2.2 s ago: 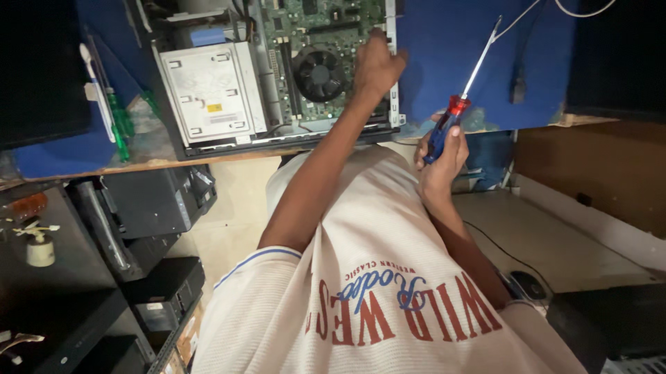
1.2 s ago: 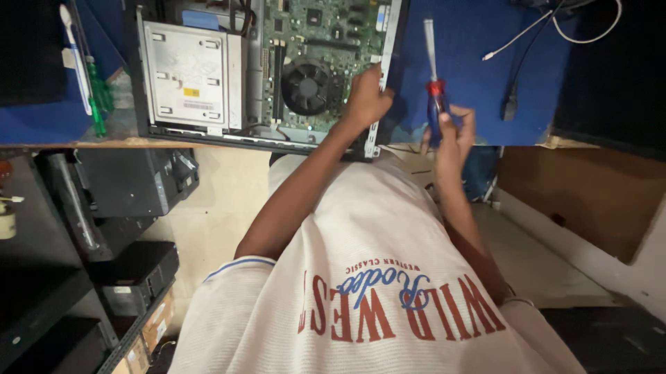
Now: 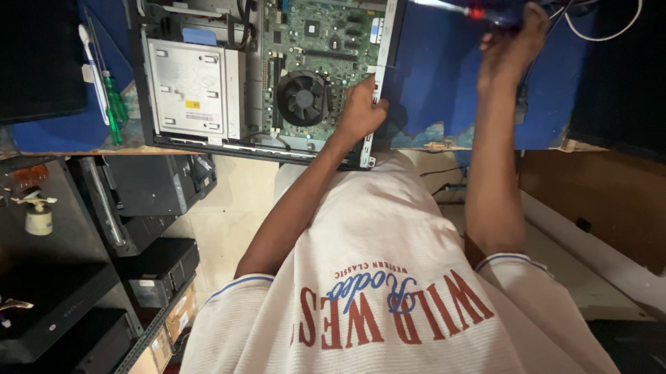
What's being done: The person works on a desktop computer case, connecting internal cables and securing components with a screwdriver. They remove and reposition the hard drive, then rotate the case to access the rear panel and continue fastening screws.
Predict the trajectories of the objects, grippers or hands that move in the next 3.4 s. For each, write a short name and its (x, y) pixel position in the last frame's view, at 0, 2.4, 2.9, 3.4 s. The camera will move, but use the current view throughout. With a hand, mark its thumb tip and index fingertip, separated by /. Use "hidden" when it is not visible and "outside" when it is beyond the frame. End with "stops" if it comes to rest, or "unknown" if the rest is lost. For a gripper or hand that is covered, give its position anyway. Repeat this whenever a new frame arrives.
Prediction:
desktop computer case: (262, 66) outside stops
red and blue screwdriver: (479, 14) hidden hidden outside
left hand: (382, 101)/(388, 82) (230, 132)/(224, 120) (228, 109)/(225, 97) (233, 115)/(229, 104)

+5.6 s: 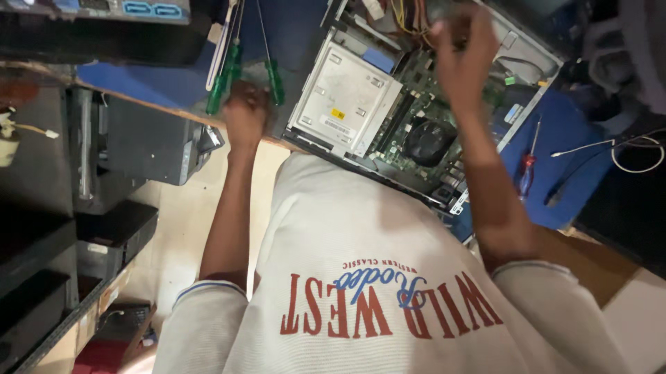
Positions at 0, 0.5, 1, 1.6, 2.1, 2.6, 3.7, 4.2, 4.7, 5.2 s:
desktop computer case: (416, 91) (416, 91) (416, 91) (408, 83) (403, 104) (426, 139) (456, 143) (523, 64) (508, 20) (414, 32)
green-handled screwdriver: (273, 71) (265, 68) (239, 82) (223, 73) (223, 73) (223, 73) hidden hidden hidden hidden
bundle of colored power cables: (414, 21) (440, 28) (434, 21) (417, 18) (417, 18) (417, 18) (417, 18) hidden hidden hidden
left hand: (262, 92)/(254, 91) (276, 87)/(259, 87) (244, 103)/(226, 92) (287, 64)/(272, 49) (281, 52)/(258, 48) (303, 64)/(286, 64) (245, 107)/(274, 26) outside outside outside
right hand: (430, 27)/(447, 14) (389, 5)/outside (399, 25)/(400, 3) (482, 160)/(475, 141) (472, 179)/(467, 170) (485, 239)/(476, 224) (466, 186)/(503, 173) outside unknown

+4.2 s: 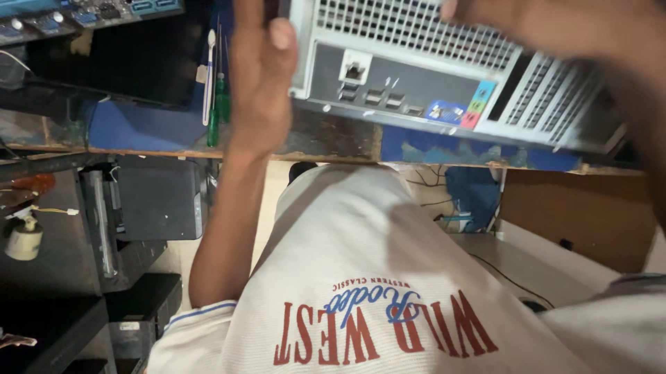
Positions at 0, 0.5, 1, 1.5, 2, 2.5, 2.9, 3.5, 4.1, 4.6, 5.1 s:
desktop computer case: (458, 68) (433, 43) (371, 68) (356, 85) (330, 132) (324, 125) (310, 118) (313, 99) (313, 96) (326, 74) (327, 68)
red and blue screwdriver: (498, 137) (498, 137) (498, 137) (498, 137) hidden hidden hidden outside outside outside outside
left hand: (286, 30)/outside (302, 17)/outside (184, 20)/outside (169, 93)/(127, 38) (133, 110)/(102, 62) (102, 100)/(55, 37) (80, 109)/(12, 51) (462, 80)/(467, 12) (454, 63)/(435, 26) (476, 41)/(456, 7) (481, 34)/(457, 3)

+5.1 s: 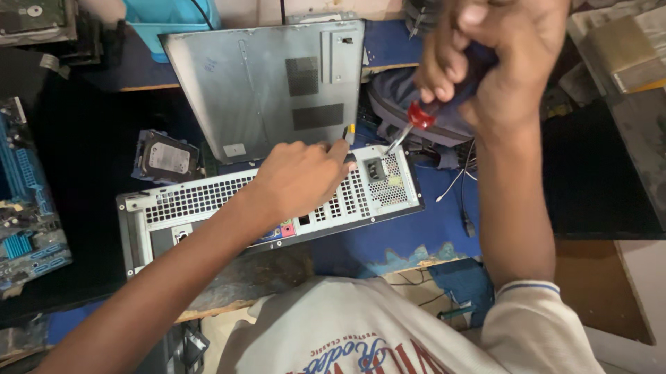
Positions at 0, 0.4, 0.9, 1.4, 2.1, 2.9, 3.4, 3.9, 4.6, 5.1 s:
desktop computer case: (273, 206) (273, 208) (276, 206) (278, 197) (281, 174) (285, 166) (284, 162) (286, 158) stops
red and blue screwdriver: (425, 112) (453, 106) (568, 226) (544, 186) (544, 137) (578, 112) (527, 14) (503, 2) outside outside
left hand: (349, 169)/(332, 155) (347, 169)/(332, 154) (352, 167)/(335, 153) (347, 157)/(331, 144) (355, 128)/(340, 115) (366, 113)/(349, 99) (370, 104)/(350, 95) (372, 101)/(351, 89) (373, 96)/(352, 85) (374, 95)/(355, 82)
right hand: (481, 12)/(471, 45) (536, 23)/(512, 60) (600, 234)/(570, 234) (619, 172)/(577, 179) (629, 141)/(574, 149) outside/(643, 119) outside outside outside outside

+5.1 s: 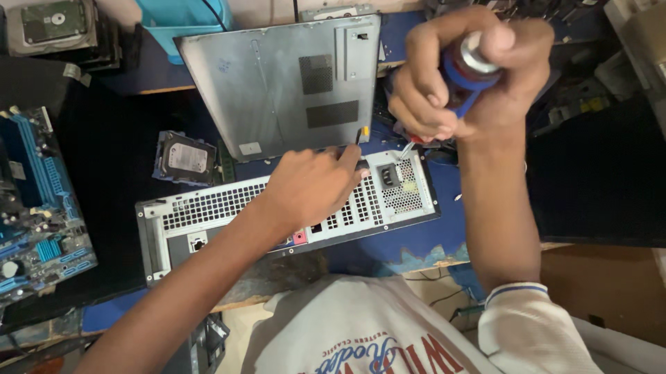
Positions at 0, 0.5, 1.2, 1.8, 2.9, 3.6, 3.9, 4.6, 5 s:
desktop computer case: (289, 211) (287, 209) (280, 215) (278, 219) (279, 211) stops
red and blue screwdriver: (442, 109) (425, 116) (418, 120) (416, 128) (416, 126) (411, 117) (415, 122) (408, 119) (410, 117)
left hand: (362, 175)/(345, 159) (362, 174)/(346, 158) (353, 178)/(340, 162) (352, 180)/(333, 167) stops
right hand: (504, 24)/(449, 91) (526, 3)/(457, 68) (525, 54)/(469, 89) (514, 68)/(473, 104) (513, 70)/(431, 87) (520, 49)/(435, 85) (497, 68)/(437, 61) (478, 47)/(439, 64) (470, 38)/(434, 66)

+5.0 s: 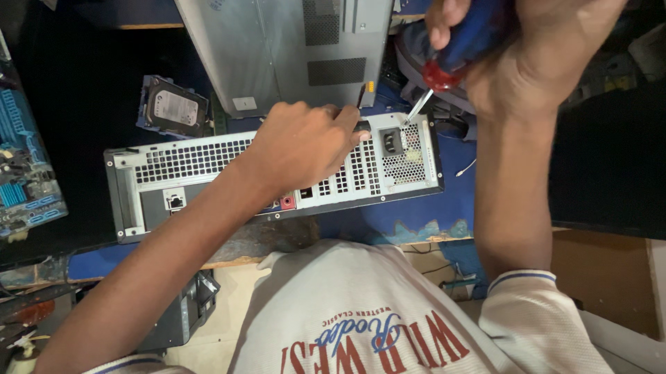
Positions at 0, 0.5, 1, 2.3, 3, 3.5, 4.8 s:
right hand: outside/(484, 5) outside/(485, 9) outside/(490, 16) outside/(487, 14) (615, 3)/(490, 16) outside/(493, 2) outside

